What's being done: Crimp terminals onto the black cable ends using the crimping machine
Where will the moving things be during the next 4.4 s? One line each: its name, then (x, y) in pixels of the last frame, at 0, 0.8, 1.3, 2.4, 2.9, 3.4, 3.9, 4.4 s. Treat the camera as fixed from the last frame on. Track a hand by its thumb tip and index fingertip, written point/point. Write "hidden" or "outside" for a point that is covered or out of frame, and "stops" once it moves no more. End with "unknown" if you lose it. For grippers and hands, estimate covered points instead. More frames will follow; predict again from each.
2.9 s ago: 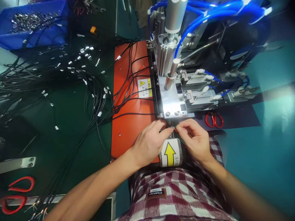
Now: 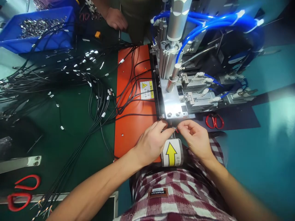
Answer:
black cable with stripped end: (110, 152) (109, 151) (110, 153) (124, 159) (124, 150) (125, 153) (122, 155) (120, 139)
left hand: (168, 135)/(174, 131) (169, 135)/(173, 130) (169, 135)/(173, 130) (158, 143)/(162, 129) (157, 143)/(158, 129) (167, 140)/(172, 130) (156, 147)/(157, 130) (147, 143)/(146, 127)
right hand: (178, 126)/(179, 129) (180, 133)/(179, 134) (178, 128)/(179, 131) (176, 126)/(178, 132) stops

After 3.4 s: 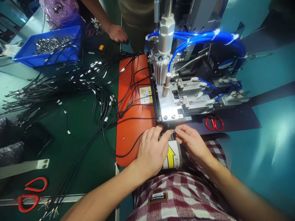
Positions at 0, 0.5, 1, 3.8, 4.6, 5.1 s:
black cable with stripped end: (126, 155) (124, 157) (122, 141) (128, 131) stops
black cable with stripped end: hidden hidden hidden (142, 175) (111, 152) (115, 156)
left hand: (166, 141)/(170, 132) (155, 149)/(157, 133) (146, 145)/(146, 130) (139, 180)/(140, 178) (174, 155)/(176, 154) (176, 156)/(178, 154)
right hand: (175, 127)/(176, 133) (174, 127)/(176, 134) (174, 127)/(175, 133) (183, 176)/(176, 167) (183, 148)/(181, 148) (182, 153)/(184, 155)

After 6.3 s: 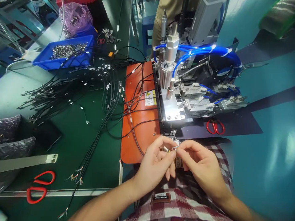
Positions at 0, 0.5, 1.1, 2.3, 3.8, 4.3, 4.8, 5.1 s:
left hand: (181, 149)/(176, 148) (174, 143)/(171, 150) (178, 149)/(173, 149) (179, 153)/(173, 155) (173, 145)/(171, 151) (173, 145)/(170, 151) (175, 147)/(171, 152) (178, 151)/(176, 155)
right hand: (176, 149)/(178, 154) (175, 150)/(177, 157) (176, 151)/(178, 158) (183, 151)/(182, 153) (178, 148)/(178, 152) (179, 151)/(179, 151) (179, 153)/(178, 157) (181, 150)/(182, 157)

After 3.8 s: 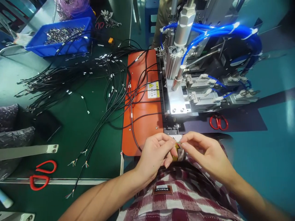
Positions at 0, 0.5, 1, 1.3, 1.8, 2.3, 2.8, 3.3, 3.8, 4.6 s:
left hand: (177, 139)/(174, 145) (177, 139)/(174, 145) (179, 141)/(174, 146) (183, 145)/(179, 149) (180, 142)/(178, 149) (176, 138)/(173, 143) (173, 135)/(172, 138) (174, 136)/(171, 141) (177, 138)/(173, 142) (177, 137)/(175, 142)
right hand: (182, 142)/(182, 146) (183, 145)/(183, 145) (183, 148)/(182, 151) (185, 144)/(186, 152) (183, 141)/(182, 146) (178, 140)/(180, 146) (176, 137)/(177, 146) (178, 141)/(177, 148) (184, 141)/(185, 145) (180, 143)/(179, 149)

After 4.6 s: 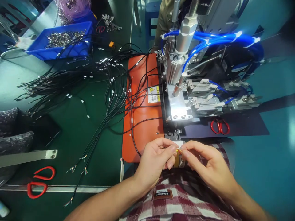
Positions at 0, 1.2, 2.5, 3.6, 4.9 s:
left hand: (178, 145)/(177, 149) (183, 147)/(177, 152) (183, 152)/(179, 153) (180, 149)/(176, 153) (179, 147)/(174, 151)
right hand: (182, 150)/(181, 157) (182, 151)/(182, 158) (186, 152)/(186, 157) (181, 148)/(181, 154) (178, 148)/(178, 152)

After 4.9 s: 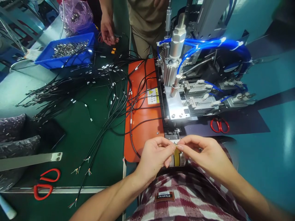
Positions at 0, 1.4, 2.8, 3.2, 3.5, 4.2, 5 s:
left hand: (178, 144)/(173, 149) (175, 136)/(181, 135) (174, 133)/(178, 130) stops
right hand: (178, 146)/(177, 149) (184, 130)/(187, 136) (183, 127)/(184, 131) (182, 127)/(184, 131) (183, 128)/(184, 131) stops

